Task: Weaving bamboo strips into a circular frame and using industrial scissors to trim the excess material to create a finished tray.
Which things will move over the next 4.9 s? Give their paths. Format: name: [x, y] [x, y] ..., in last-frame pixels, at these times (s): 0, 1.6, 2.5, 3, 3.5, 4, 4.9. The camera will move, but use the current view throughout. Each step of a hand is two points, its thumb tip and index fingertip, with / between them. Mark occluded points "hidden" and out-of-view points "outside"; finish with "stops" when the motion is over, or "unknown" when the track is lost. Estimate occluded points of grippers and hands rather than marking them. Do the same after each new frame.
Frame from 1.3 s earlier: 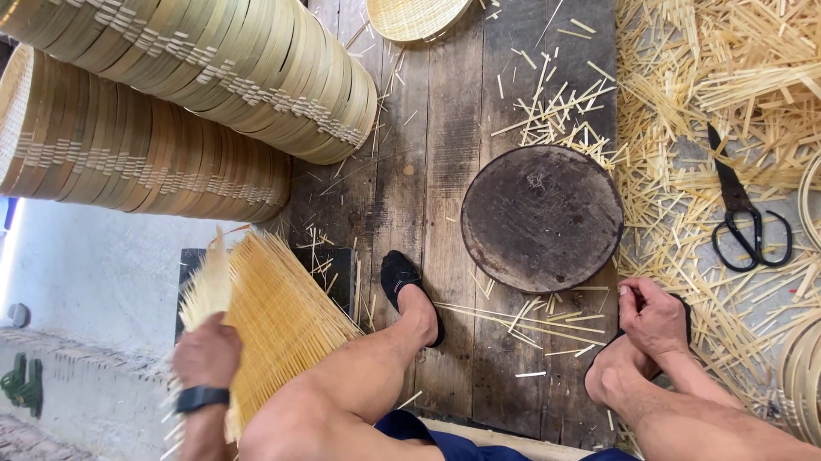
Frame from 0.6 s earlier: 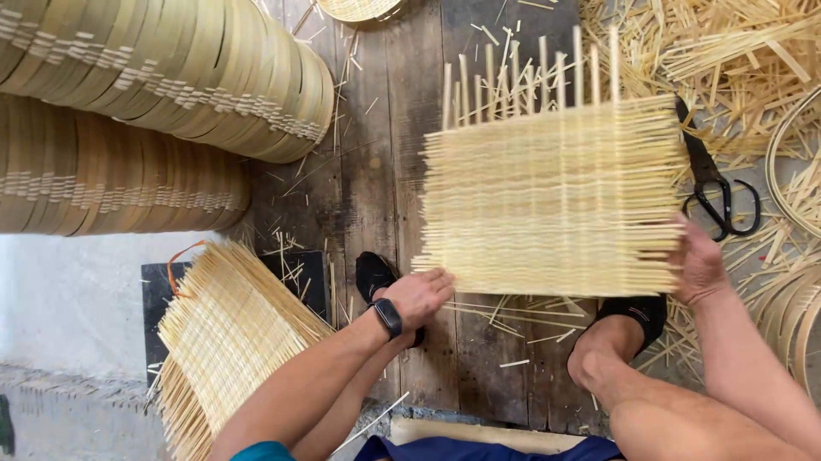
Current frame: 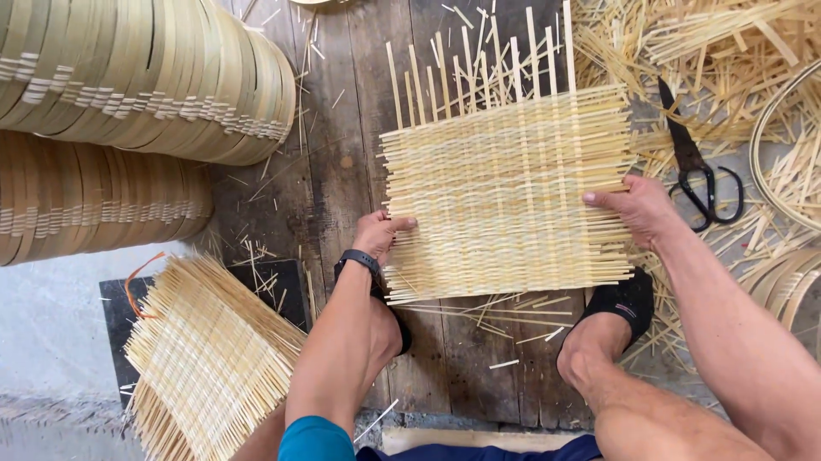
woven bamboo mat: [507, 192] [489, 221] stops
bamboo hoop: hidden [722, 228] [506, 208] [527, 241] [497, 207] stops
left hand: [413, 219]/[405, 215] [401, 270]/[399, 217] [334, 235]/[354, 260] [364, 215]/[378, 247] [359, 214]/[377, 222] [410, 223]/[403, 224] [412, 225]/[406, 225]
right hand: [588, 197]/[589, 186] outside [716, 173]/[666, 225] [719, 164]/[680, 219] [629, 178]/[624, 176] [585, 197]/[586, 170] [586, 204]/[595, 200]

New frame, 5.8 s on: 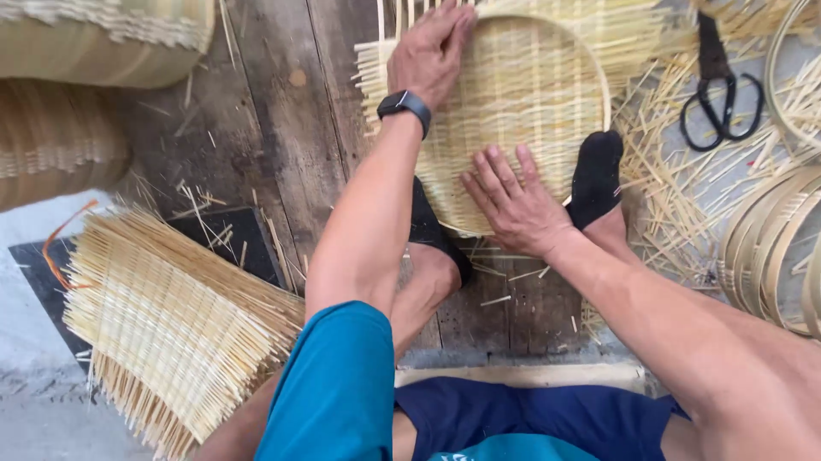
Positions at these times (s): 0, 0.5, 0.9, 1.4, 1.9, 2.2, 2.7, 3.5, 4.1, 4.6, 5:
woven bamboo mat: [511, 118] [503, 118] [497, 123] [492, 133] [496, 140] [488, 133] [500, 115] [518, 137] [498, 153] [508, 150] [507, 163]
bamboo hoop: [507, 124] [504, 126] [496, 131] [492, 139] [498, 144] [487, 136] [499, 117] [521, 135] [499, 153] [509, 150] [507, 163]
round dark wooden mold: hidden hidden hidden hidden hidden hidden hidden [527, 133] [506, 149] [518, 144] [514, 160]
large black scissors: [715, 70] [715, 70] [715, 70] [715, 70] [715, 70] [715, 70] [715, 70] [715, 70] [677, 76] [690, 142] [604, 118]
left hand: [474, 27]/[470, 10] [472, 24]/[469, 11] [475, 24]/[470, 24] [469, 28]/[465, 43] [412, 60]/[405, 93] [393, 72]/[391, 88] [379, 129]/[372, 126] [374, 123]/[417, 123] [541, 138]/[441, 122] [548, 174]/[473, 97] [548, 170]/[471, 106]
right hand: [485, 232]/[468, 174] [454, 234]/[464, 175] [496, 37]/[502, 11] [531, 6]/[544, 25] [540, 22]/[551, 82] [594, 13]/[606, 37] [697, 131]/[701, 128] [662, 105]/[626, 119] [673, 136]/[708, 107] [661, 173]/[691, 183] [606, 154]/[648, 121]

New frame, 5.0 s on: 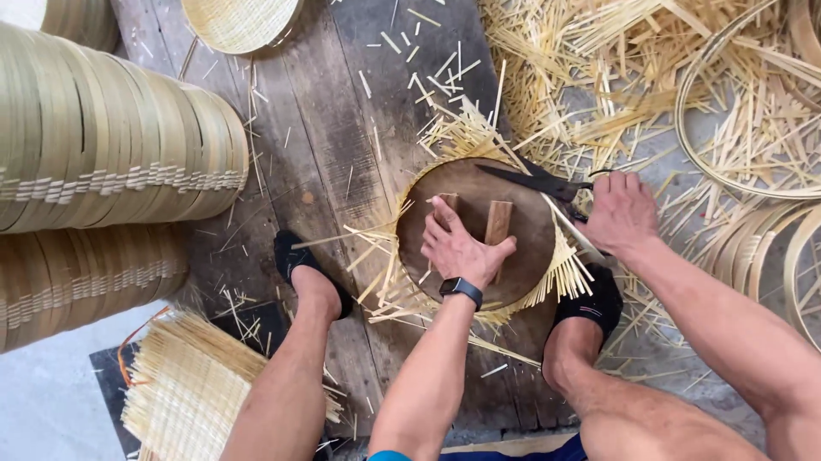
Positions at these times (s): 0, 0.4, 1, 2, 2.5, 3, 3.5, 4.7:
woven bamboo mat: [476, 236] [478, 238] [476, 239] [464, 241] stops
bamboo hoop: [476, 236] [478, 238] [478, 239] [467, 241] [459, 242] stops
round dark wooden mold: [476, 234] [477, 236] [477, 239] [466, 241] [458, 242] stops
large black scissors: [562, 190] [572, 177] [546, 171] [535, 176] [524, 180] [521, 179] [519, 175] [544, 183]
left hand: [510, 240]/[431, 194] [511, 247]/[434, 194] [499, 272]/[457, 190] [504, 283]/[485, 203] [501, 223]/[420, 211] [507, 252]/[441, 201] [500, 276]/[450, 206] [469, 287]/[489, 237]
right hand: [573, 220]/[608, 188] [591, 185]/[615, 170] [569, 193]/[597, 163] [559, 197]/[585, 167] [551, 204]/[580, 171] [555, 204]/[574, 178] [551, 184]/[578, 165] [571, 196]/[598, 185]

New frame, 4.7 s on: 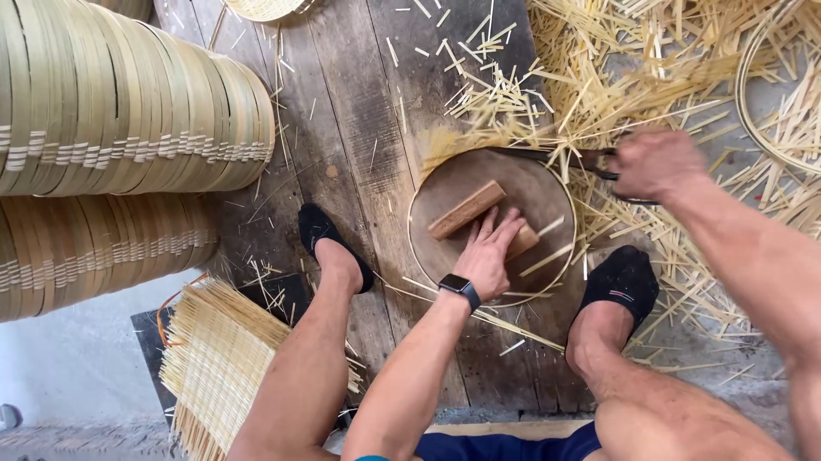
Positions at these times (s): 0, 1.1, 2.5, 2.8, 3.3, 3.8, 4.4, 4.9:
bamboo hoop: [491, 227] [488, 226] [502, 231] [505, 225] [505, 231] [511, 223] [513, 217] [502, 208]
round dark wooden mold: [491, 227] [488, 227] [500, 233] [503, 228] [505, 231] [512, 223] [512, 215] [501, 207]
large black scissors: [584, 159] [586, 163] [660, 127] stops
left hand: [501, 269]/[523, 218] [523, 197]/[443, 208] [524, 153]/[509, 150] [526, 149]/[513, 145] [429, 206]/[426, 204] [426, 255]/[433, 267] [465, 272]/[476, 271] [490, 281]/[480, 274]
right hand: [612, 172]/[644, 160] [613, 171]/[635, 165] [577, 214]/[584, 210] [581, 214]/[590, 216] [577, 234]/[590, 228] [581, 232]/[589, 225] [585, 232]/[582, 235] [576, 241]/[580, 233]

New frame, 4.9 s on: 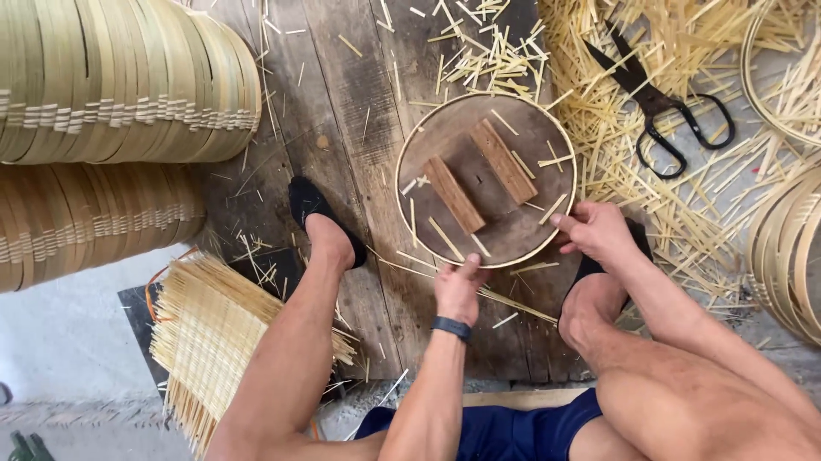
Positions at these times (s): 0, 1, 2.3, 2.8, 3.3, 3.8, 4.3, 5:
woven bamboo mat: hidden [540, 90] outside hidden hidden hidden hidden hidden
bamboo hoop: [485, 181] [546, 98] outside hidden hidden hidden hidden hidden
round dark wooden mold: [485, 181] [541, 130] [523, 167] [467, 180] [432, 178] stops
woven bamboo mat: [218, 339] [218, 339] [218, 339] [213, 342] [152, 376] [233, 363] [239, 362] [241, 364]
left hand: [472, 255]/[462, 249] [460, 156]/[458, 120] [340, 206]/[322, 164] [266, 308]/[253, 332] [186, 350]/[184, 351] [307, 324]/[286, 341] [308, 323]/[277, 340] [286, 315]/[251, 333]
right hand: [558, 215]/[562, 207] [531, 185]/[529, 143] [573, 196]/[556, 183] [547, 218]/[527, 219] [544, 237]/[540, 239] [547, 226]/[540, 227] stops

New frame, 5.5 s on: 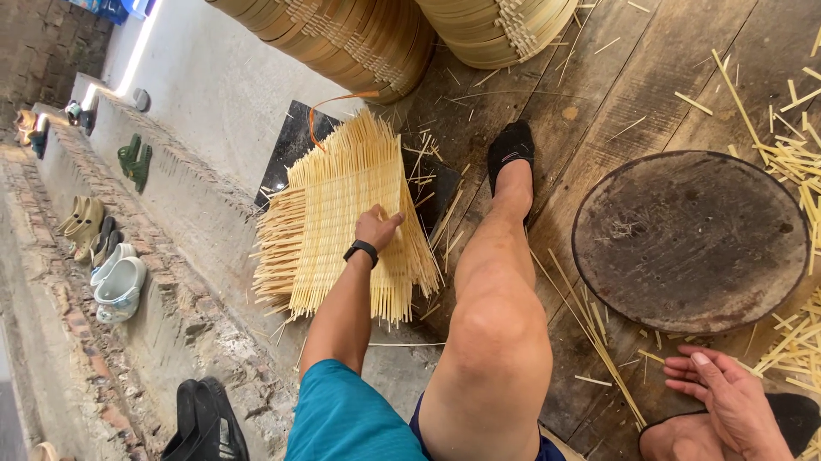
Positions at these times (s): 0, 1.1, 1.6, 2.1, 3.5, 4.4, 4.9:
woven bamboo mat: [351, 230] [716, 275] [708, 272] [731, 264] [692, 271] stops
left hand: [400, 216]/[383, 214] [612, 350]/[648, 334] [600, 250]/[584, 222] [633, 276]/[639, 230] outside [650, 149]/[654, 197] [803, 237]/[757, 350]
right hand: [701, 356]/[683, 351] outside/[803, 322] [793, 325]/[808, 306] [799, 327]/[813, 311] unknown

